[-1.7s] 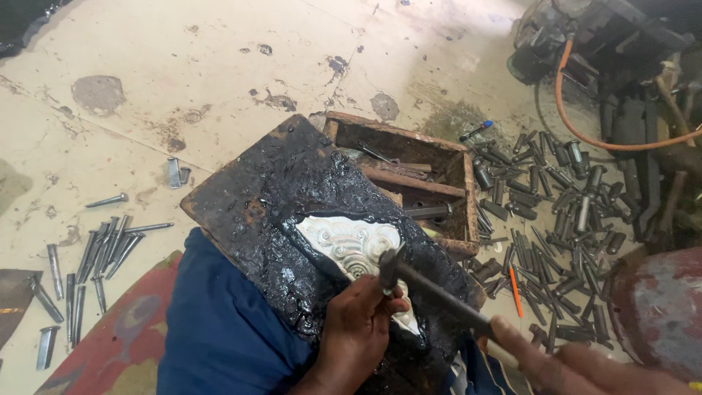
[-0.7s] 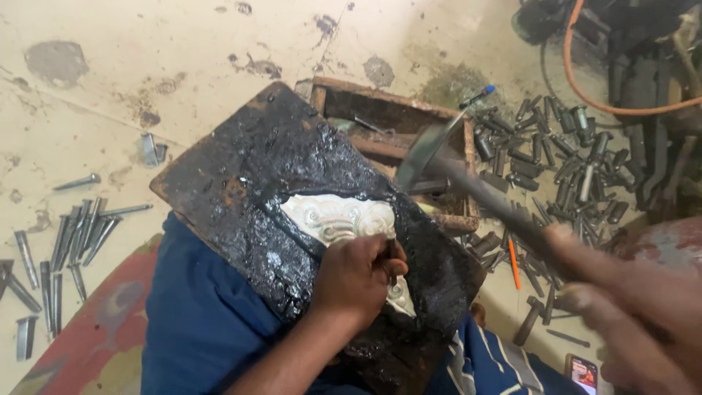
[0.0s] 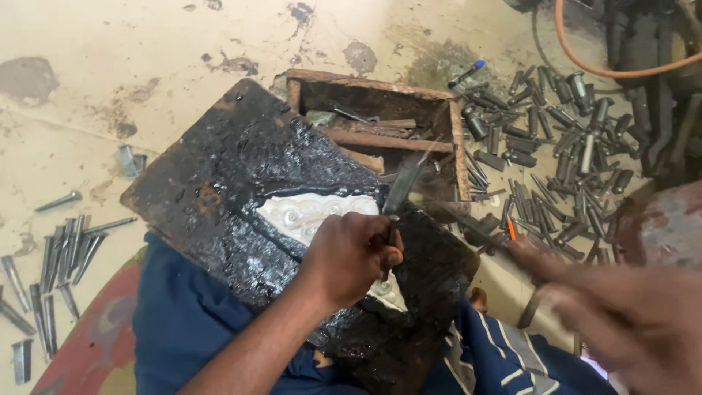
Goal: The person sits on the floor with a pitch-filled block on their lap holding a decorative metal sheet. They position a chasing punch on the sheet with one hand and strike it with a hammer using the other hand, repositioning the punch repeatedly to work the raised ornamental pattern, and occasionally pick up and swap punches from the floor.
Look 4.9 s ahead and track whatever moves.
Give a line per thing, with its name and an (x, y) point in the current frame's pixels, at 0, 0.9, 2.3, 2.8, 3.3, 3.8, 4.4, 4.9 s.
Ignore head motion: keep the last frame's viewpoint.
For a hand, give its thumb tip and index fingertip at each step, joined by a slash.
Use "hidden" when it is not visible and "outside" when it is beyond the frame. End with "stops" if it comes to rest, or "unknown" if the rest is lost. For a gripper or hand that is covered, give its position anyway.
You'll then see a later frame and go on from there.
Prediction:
chasing hammer: (455, 217) (475, 242) (471, 280) (538, 265) (554, 281) (533, 314) (530, 343) (455, 277)
slim steel punch: (391, 233) (403, 240) (419, 257) (416, 255) (419, 264) (423, 278) (441, 207) (141, 78)
black pitch block with embossed metal sheet: (302, 225) (302, 225) (302, 225) (302, 225) (302, 225) (302, 225) (302, 225) (322, 241)
left hand: (398, 254)/(393, 253) (397, 267)/(399, 261) (397, 272)/(402, 260) (394, 272)/(395, 260) (395, 280)/(402, 266) (400, 284)/(399, 280) (404, 231)/(417, 223) (159, 99)/(160, 108)
right hand: (565, 295)/(553, 248) (552, 331)/(552, 286) (510, 381)/(523, 337) (529, 375)/(543, 336) (539, 394)/(549, 361) outside/(520, 385) outside (440, 332)/(446, 319)

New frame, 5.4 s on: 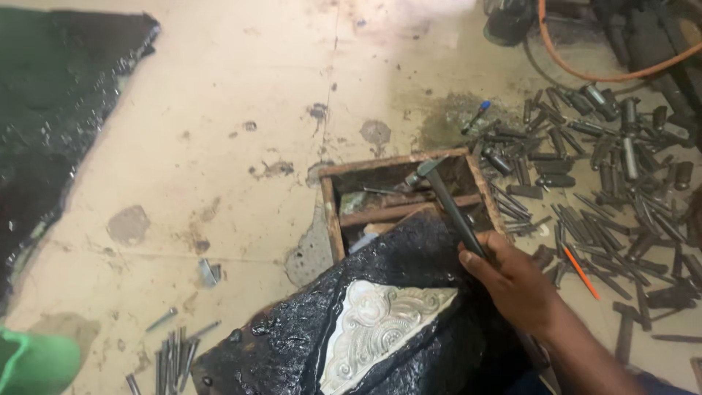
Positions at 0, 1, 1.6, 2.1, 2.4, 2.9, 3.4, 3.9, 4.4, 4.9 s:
chasing hammer: (449, 206) (519, 327) (491, 295) (565, 289) (562, 295) (508, 297) (616, 292) (501, 302) (591, 302) (510, 299)
slim steel punch: (265, 225) (409, 267) (419, 278) (423, 279) (425, 280) (428, 281) (418, 289) (430, 289) (433, 289) (422, 293)
black pitch block with embossed metal sheet: (367, 324) (356, 344) stops
right hand: (466, 258)/(464, 250) (550, 379)/(546, 352) (581, 385)/(576, 350) (589, 380)/(584, 339) (587, 383)/(583, 341) (586, 393)/(581, 349) outside/(635, 360) outside/(594, 349) outside/(578, 348) outside/(586, 355)

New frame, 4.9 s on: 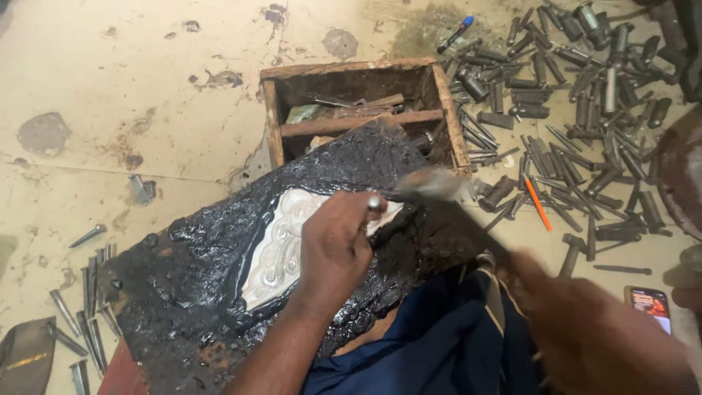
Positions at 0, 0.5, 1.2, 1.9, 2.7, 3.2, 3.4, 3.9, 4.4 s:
chasing hammer: (466, 217) (458, 227) (459, 214) (560, 191) (584, 160) (510, 183) (461, 212) (462, 212) (565, 169)
slim steel punch: (373, 205) (383, 208) (388, 205) (392, 202) stops
left hand: (360, 214)/(379, 199) (363, 219)/(385, 199) (365, 230)/(385, 201) (366, 230)/(387, 197) (364, 221)/(390, 202) (358, 215)/(374, 221) (361, 213)/(379, 220) (367, 213)/(383, 216) (369, 211)/(386, 214)
right hand: (533, 305)/(532, 269) (537, 326)/(532, 272) (536, 317)/(525, 280) (543, 306)/(542, 256) (543, 288)/(545, 237) (543, 293)/(545, 244) (540, 303)/(539, 257) (532, 311)/(531, 257) (557, 302)/(566, 247)

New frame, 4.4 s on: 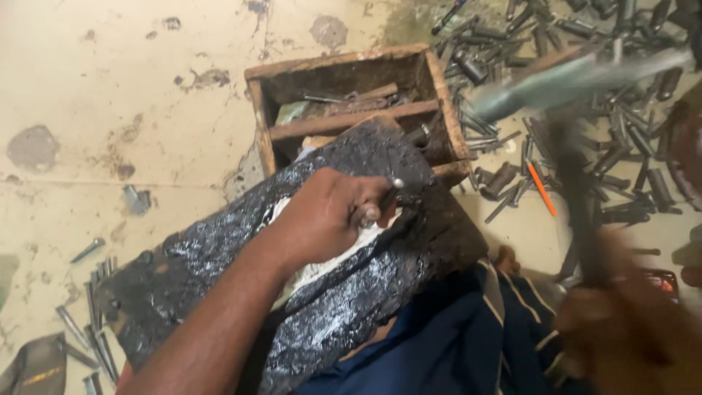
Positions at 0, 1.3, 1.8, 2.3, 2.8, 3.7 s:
chasing hammer: (570, 154) (466, 203) (527, 203) (549, 226) (488, 224) (463, 220)
slim steel punch: (392, 192) (379, 194) (368, 195) (386, 205) (390, 208) (383, 202)
left hand: (367, 207)/(384, 210) (376, 207)/(381, 209) (369, 197)/(382, 193) (372, 215)/(384, 198) (371, 228)/(386, 203) (369, 223)/(389, 197)
right hand: (564, 292)/(573, 236) (531, 311)/(532, 256) (579, 320)/(594, 276) (565, 325)/(563, 283) (564, 319)/(562, 282) (567, 316)/(564, 293)

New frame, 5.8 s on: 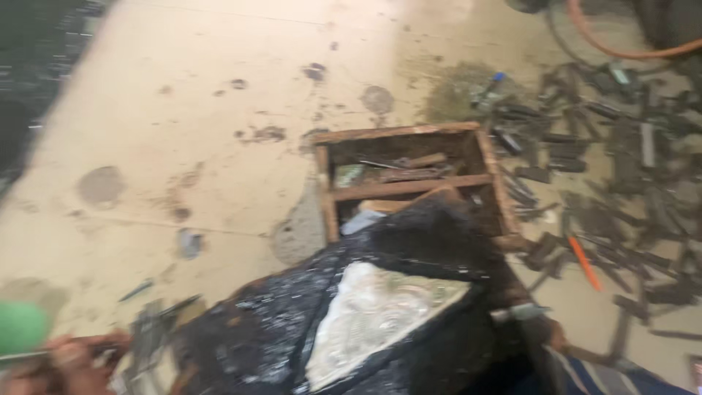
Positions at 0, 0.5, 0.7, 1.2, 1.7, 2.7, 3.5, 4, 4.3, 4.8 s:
chasing hammer: (529, 329) (524, 316) (523, 311) (518, 298) (534, 277) (428, 237) (468, 152) (444, 234) (450, 237) (496, 183)
slim steel punch: (24, 355) outside outside outside outside outside outside hidden hidden hidden
wide flat steel punch: outside outside outside (117, 349) (379, 241) (371, 246) (375, 250) (374, 248) (378, 246) (385, 246)
left hand: (94, 327)/(99, 325) outside outside (131, 332)/(129, 317) (382, 243)/(372, 239) (376, 257)/(370, 244) (375, 257)/(375, 247) (373, 259)/(367, 250) (378, 255)/(370, 246) (382, 254)/(380, 246)

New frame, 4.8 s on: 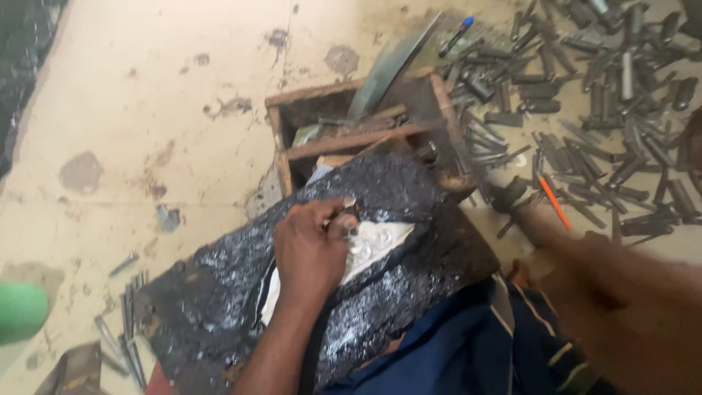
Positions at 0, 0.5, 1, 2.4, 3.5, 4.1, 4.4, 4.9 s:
chasing hammer: (450, 132) (456, 157) (434, 205) (429, 210) (497, 195) (466, 230) (447, 237) (470, 232)
wide flat steel punch: (346, 206) (350, 207) (351, 205) (363, 211) (376, 218) (381, 223) (384, 225) (385, 228)
left hand: (348, 215)/(345, 208) (354, 217)/(350, 207) (351, 219)/(351, 207) (364, 221)/(368, 207) (373, 225)/(377, 211) (376, 232)/(381, 220) stops
right hand: (519, 272)/(506, 225) (531, 258)/(545, 214) (512, 306)/(519, 262) (495, 318)/(489, 267) (526, 324)/(534, 278) (516, 341)/(522, 290) (512, 357)/(515, 318) (533, 344)/(533, 301)

